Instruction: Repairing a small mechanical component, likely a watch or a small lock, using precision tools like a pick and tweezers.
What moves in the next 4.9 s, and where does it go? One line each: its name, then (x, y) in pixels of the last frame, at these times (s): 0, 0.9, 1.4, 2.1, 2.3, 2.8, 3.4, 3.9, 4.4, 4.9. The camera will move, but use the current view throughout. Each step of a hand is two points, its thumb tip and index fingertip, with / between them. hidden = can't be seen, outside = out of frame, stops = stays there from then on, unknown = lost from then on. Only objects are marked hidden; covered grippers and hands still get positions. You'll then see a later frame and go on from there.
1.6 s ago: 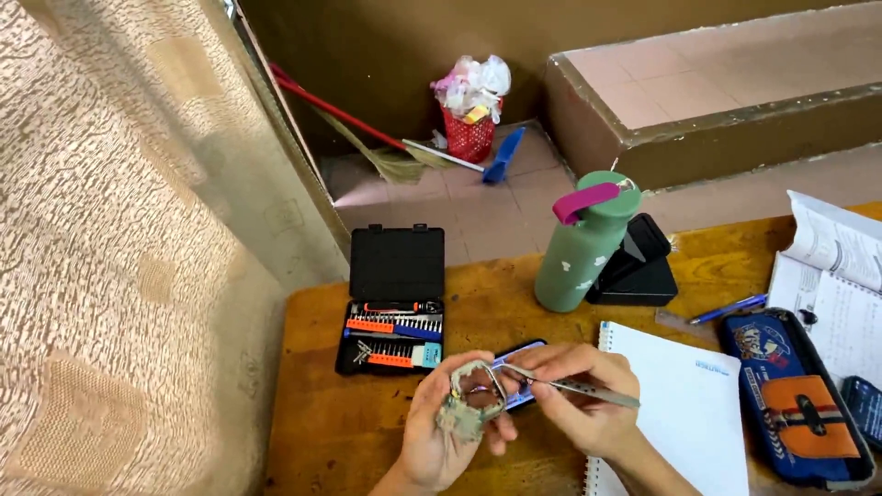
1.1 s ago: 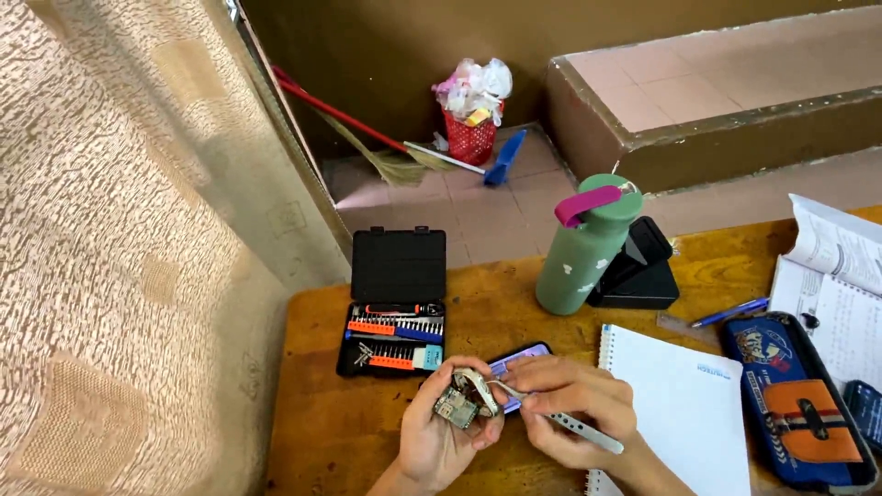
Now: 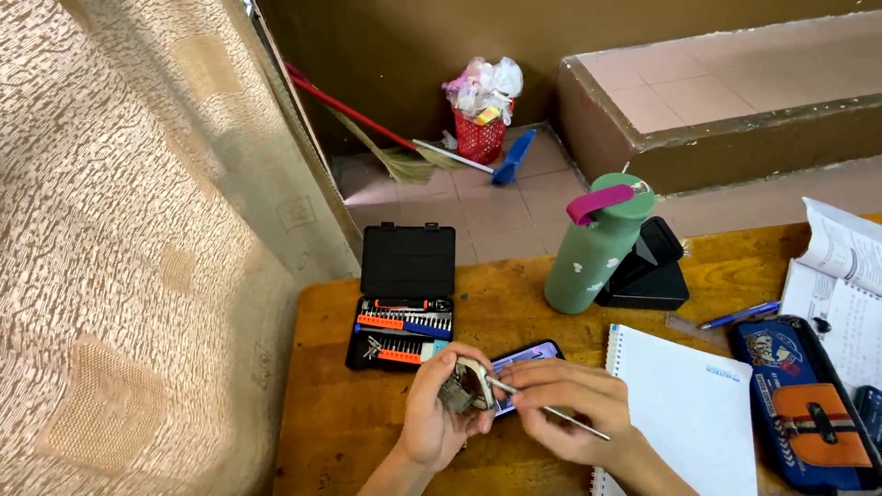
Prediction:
small metal watch frame with circuit board: (466, 387) (462, 371) (466, 363) (471, 365) (472, 367) (469, 363) (475, 360) stops
curved metal tweezers: (551, 411) (543, 387) (532, 388) (536, 387) (534, 386) (535, 381) (532, 381) (544, 369) (548, 365) (548, 362)
left hand: (456, 353)/(488, 369) (444, 339)/(481, 348) (446, 337)/(478, 334) (457, 338)/(469, 354) (458, 337)/(471, 354) (458, 336)/(472, 353) (464, 339)/(483, 348) (466, 341)/(482, 348) (468, 341)/(484, 344) (468, 342)/(486, 341)
right hand: (514, 399)/(513, 400) (511, 384)/(512, 371) (500, 380)/(505, 367) (498, 377)/(511, 368) (498, 374)/(509, 363) (498, 376)/(508, 365) (499, 379)/(505, 366) (515, 360)/(510, 358) (518, 355)/(512, 355) (519, 351)/(512, 354)

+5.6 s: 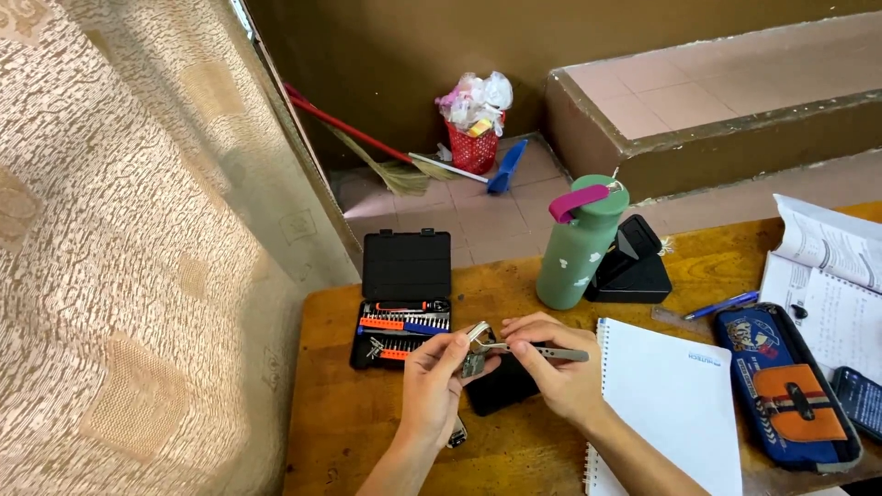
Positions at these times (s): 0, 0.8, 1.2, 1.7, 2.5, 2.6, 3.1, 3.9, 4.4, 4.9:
curved metal tweezers: (537, 351) (544, 346) (561, 331) (534, 323) (554, 327) (541, 332) (529, 329) (533, 329) stops
left hand: (464, 337)/(480, 336) (464, 337)/(480, 332) (455, 331)/(474, 346) (479, 346)/(483, 365) (463, 338)/(466, 354) (467, 342)/(471, 357) (483, 352)/(483, 362) (487, 355)/(487, 365) stops
right hand: (511, 342)/(505, 344) (520, 331)/(515, 328) (547, 330)/(516, 326) (492, 349)/(520, 333) (508, 336)/(530, 335) (498, 344)/(521, 344) (490, 348)/(519, 341) (498, 349)/(529, 348) (493, 350)/(524, 347) (501, 347)/(530, 349)

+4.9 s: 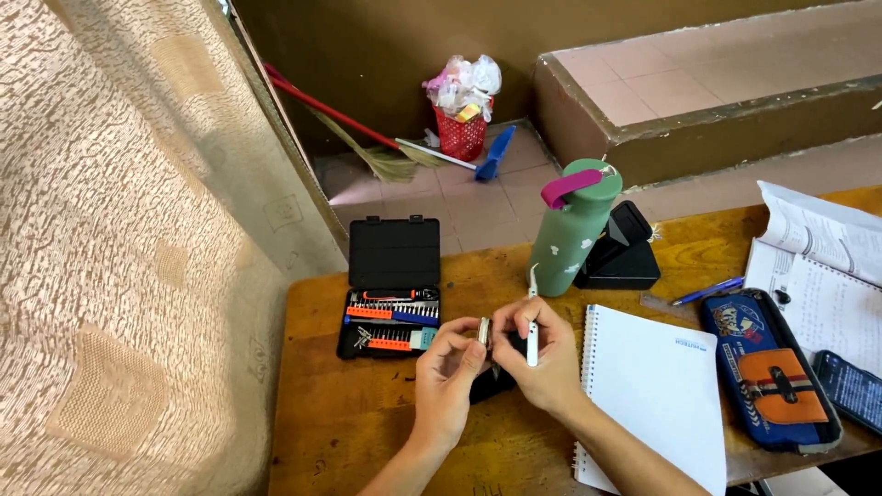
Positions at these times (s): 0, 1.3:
small metal watch frame with circuit board: (484, 336) (486, 372)
curved metal tweezers: (533, 318) (539, 356)
left hand: (480, 344)/(483, 354) (471, 387)/(463, 350)
right hand: (494, 337)/(524, 339) (527, 358)/(523, 350)

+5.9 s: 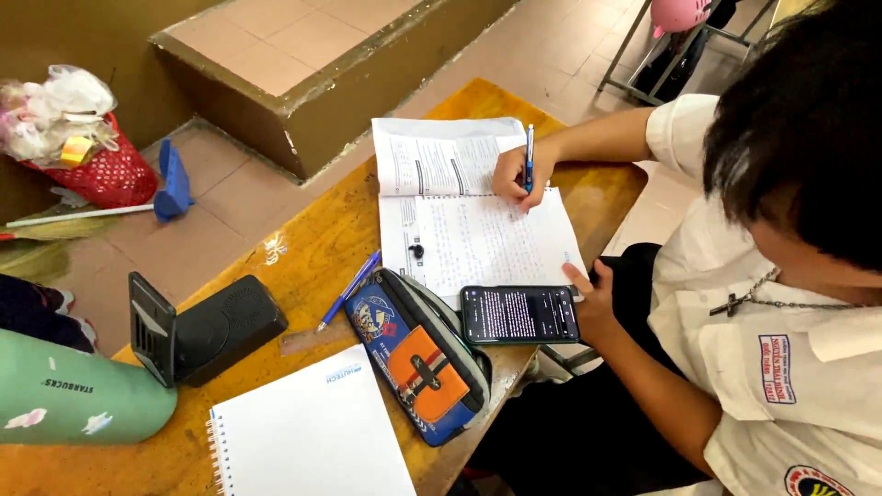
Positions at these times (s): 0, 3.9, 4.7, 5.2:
right hand: (562, 286)/(551, 291) (557, 297)/(550, 296) (544, 304)/(549, 287) (310, 388)/(316, 380)

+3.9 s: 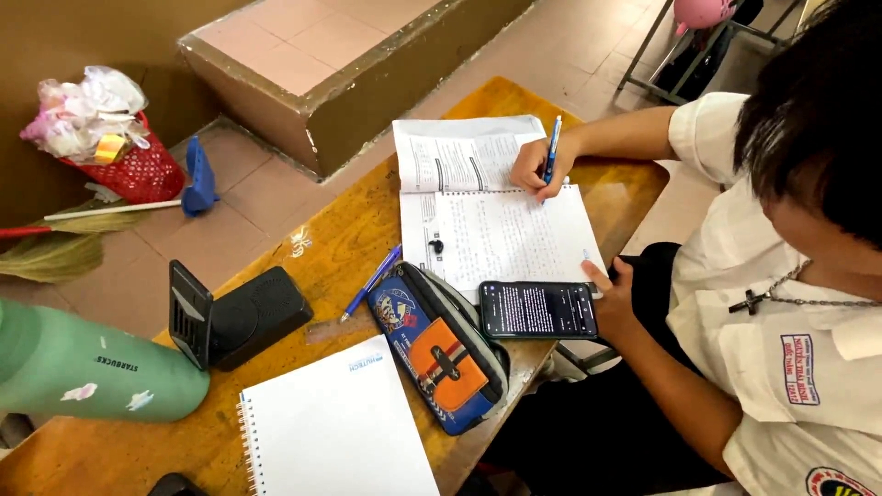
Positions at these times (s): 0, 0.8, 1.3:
right hand: (574, 294)/(567, 292) (560, 301)/(566, 283) (331, 377)/(337, 369)

